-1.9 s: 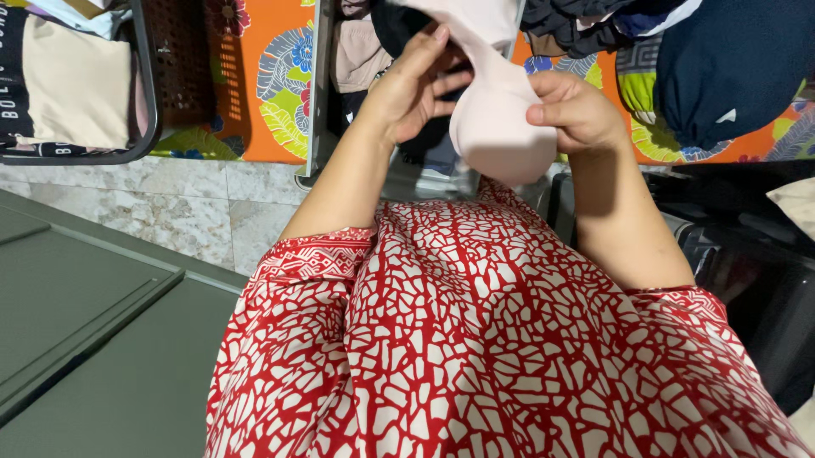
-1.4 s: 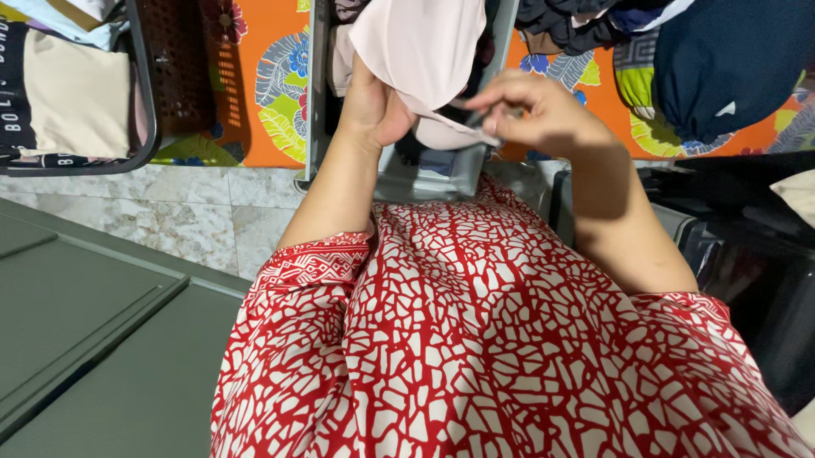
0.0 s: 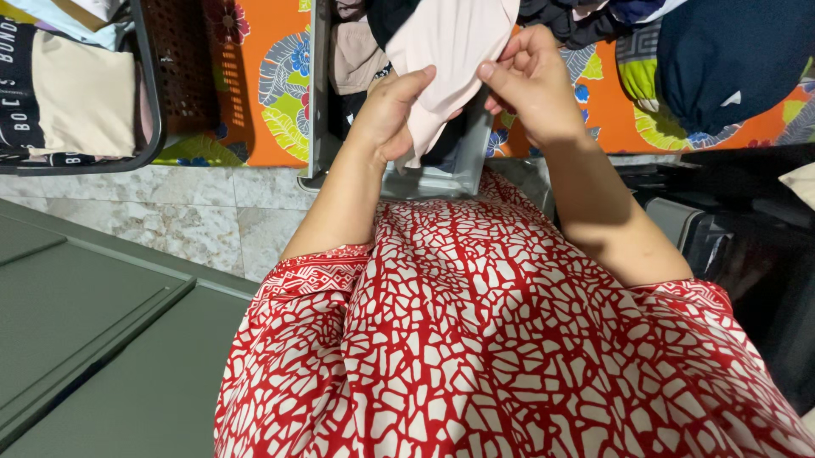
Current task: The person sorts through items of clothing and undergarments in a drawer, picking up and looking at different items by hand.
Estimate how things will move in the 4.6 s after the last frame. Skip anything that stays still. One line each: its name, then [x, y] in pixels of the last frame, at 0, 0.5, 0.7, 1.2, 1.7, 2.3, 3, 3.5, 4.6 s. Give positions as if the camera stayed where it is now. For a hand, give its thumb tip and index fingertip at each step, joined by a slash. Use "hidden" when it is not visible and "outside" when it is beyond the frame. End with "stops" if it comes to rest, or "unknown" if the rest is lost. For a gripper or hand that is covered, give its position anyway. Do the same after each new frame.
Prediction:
pale pink bra: [448, 57] [446, 48] [451, 48] [488, 38] [476, 58] [458, 64] [485, 63] [474, 70] [466, 94]
left hand: [431, 72]/[451, 65] [436, 72]/[441, 45] [436, 69]/[433, 37] [476, 94]/[471, 61] [449, 59]/[444, 59] [405, 31]/[406, 38] [438, 46]/[449, 47] [427, 57]/[451, 37] [432, 51]/[457, 46]
right hand: [485, 65]/[503, 52] [496, 56]/[499, 58] [508, 49]/[510, 55] [502, 51]/[511, 64] [508, 55]/[511, 56] [517, 65]/[469, 55] [547, 33]/[496, 23] [516, 57]/[497, 33] [506, 66]/[514, 54]

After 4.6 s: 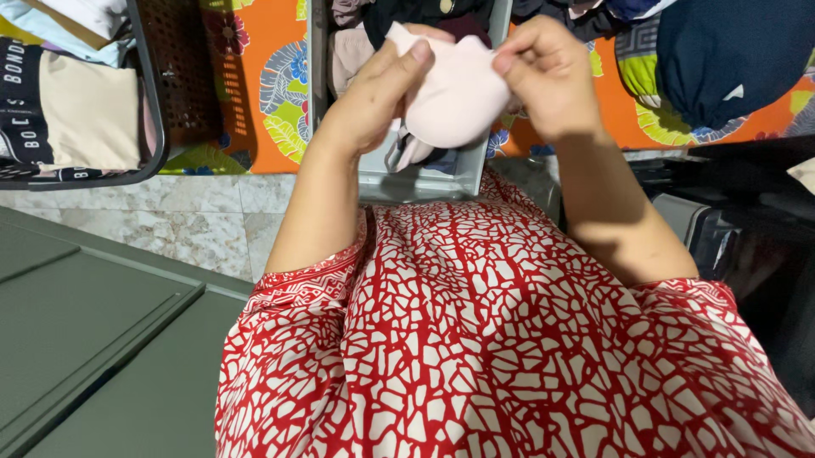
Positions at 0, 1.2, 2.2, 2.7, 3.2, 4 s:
pale pink bra: [455, 92] [465, 100] [452, 115] [449, 90] [470, 105] [469, 106]
left hand: [417, 50]/[444, 44] [447, 52]/[452, 43] [473, 70]/[471, 56] [460, 35]/[457, 35] [471, 73]/[472, 55] [486, 90]/[478, 54]
right hand: [495, 62]/[502, 50] [496, 73]/[502, 53] [476, 92]/[484, 85] [460, 110]/[460, 96] [483, 56]/[479, 42] [486, 67]/[486, 63]

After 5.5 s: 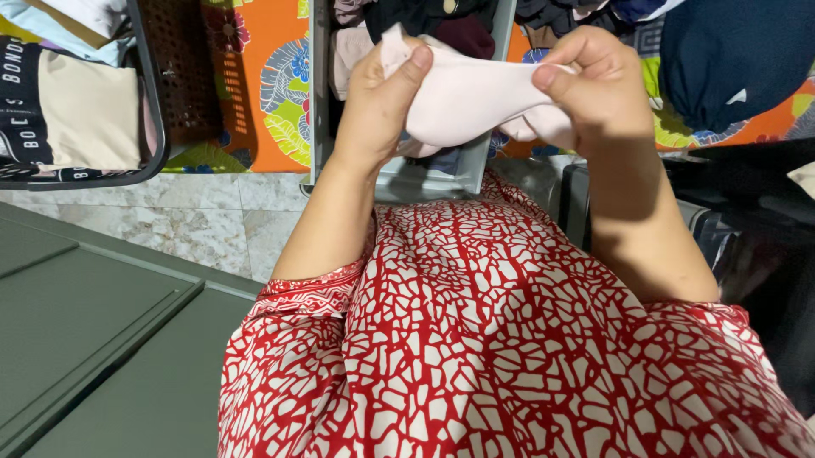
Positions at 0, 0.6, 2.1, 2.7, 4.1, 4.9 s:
pale pink bra: [469, 99] [480, 98] [485, 103] [476, 134] [467, 126] [494, 113]
left hand: [431, 60]/[442, 60] [458, 118]/[444, 30] [476, 130]/[483, 82] [492, 117]/[490, 103] [483, 104]/[462, 91] [463, 58]/[462, 21]
right hand: [537, 81]/[543, 74] [499, 85]/[499, 76] [527, 72]/[520, 69] [500, 103]/[504, 103] [490, 93]/[491, 83] [511, 83]/[497, 73]

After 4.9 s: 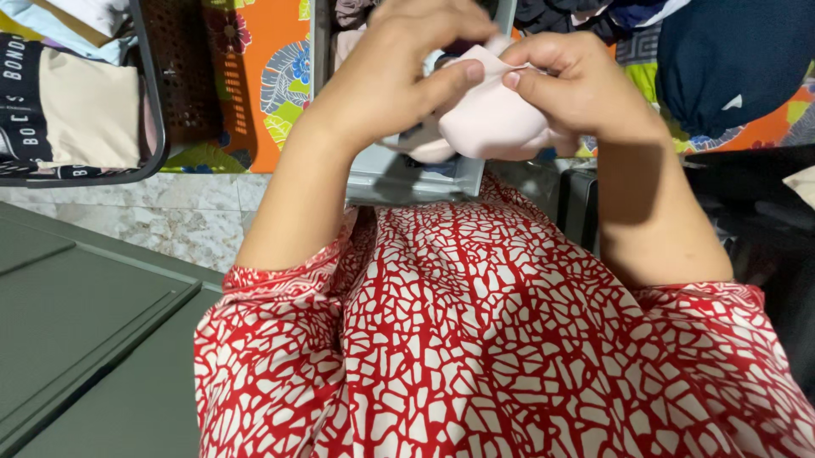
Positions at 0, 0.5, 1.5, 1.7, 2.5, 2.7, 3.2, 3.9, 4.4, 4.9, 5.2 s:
pale pink bra: [494, 112] [501, 115] [470, 26] [467, 22] [490, 48] [489, 56] [495, 65] [524, 67] [499, 72] [499, 74] [503, 105]
left hand: [464, 56]/[463, 19] [501, 72]/[493, 62] outside outside [429, 10]/outside [459, 29]/outside [450, 30]/[475, 13] [465, 98]/[456, 104] [446, 44]/[447, 54] [455, 78]/[465, 52] [480, 117]/[482, 12]
right hand: [511, 83]/[497, 73] [509, 88]/[506, 81] [523, 66]/[523, 36] [545, 22]/outside [534, 26]/outside [517, 43]/[517, 6] [557, 16]/[538, 1] [577, 14]/outside [546, 43]/[542, 32] [552, 46]/[550, 1] [538, 41]/[541, 27]

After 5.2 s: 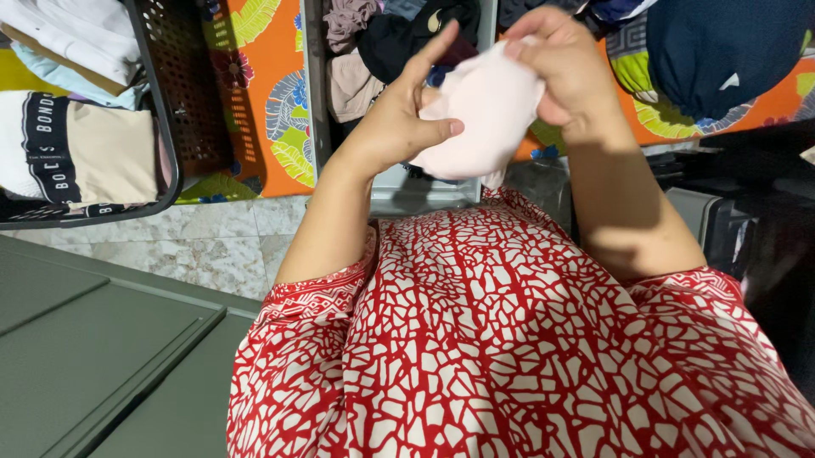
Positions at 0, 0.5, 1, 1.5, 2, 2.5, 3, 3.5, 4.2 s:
pale pink bra: [481, 112] [477, 109] [480, 102] [455, 88] [481, 49] [470, 65] [454, 66] [447, 72] [432, 66]
left hand: [458, 127]/[448, 27] [442, 78]/[431, 8] [425, 61]/[415, 12] [407, 43]/outside [426, 77]/[435, 65] [439, 64]/[449, 36] [461, 102]/[471, 69] [399, 26]/[420, 18] [382, 41]/[400, 24]
right hand: [509, 48]/[512, 33] [511, 57]/[492, 24] [532, 50]/[510, 10] [501, 74]/[483, 29] [519, 50]/[502, 4] [515, 53]/[493, 16] [509, 41]/[506, 4] [474, 127]/[468, 90] [472, 118]/[456, 89]

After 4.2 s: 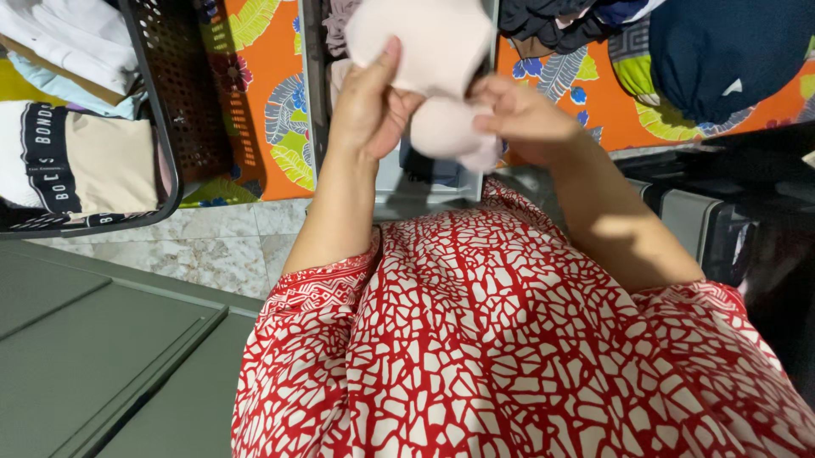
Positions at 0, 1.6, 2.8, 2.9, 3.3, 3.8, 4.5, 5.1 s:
maroon folded underwear: hidden [465, 54] [428, 149] [414, 132] [414, 132] [414, 132] [414, 132] [423, 146]
bunch of beige and black undergarments: [339, 64] [339, 64] [339, 64] [339, 64] [339, 64] outside outside [586, 15]
left hand: [383, 45]/[402, 28] [371, 49]/[388, 32] [370, 102]/[371, 87] [371, 103]/[371, 90] [376, 111]/[376, 99] [377, 113]/[374, 97] [379, 122]/[376, 106] [423, 158]/[414, 135]
right hand: [474, 122]/[457, 93] outside [442, 112]/[445, 99] [474, 53]/[485, 17] [469, 76]/[494, 28] [355, 58]/[363, 9] [493, 22]/outside [615, 36]/[595, 38]

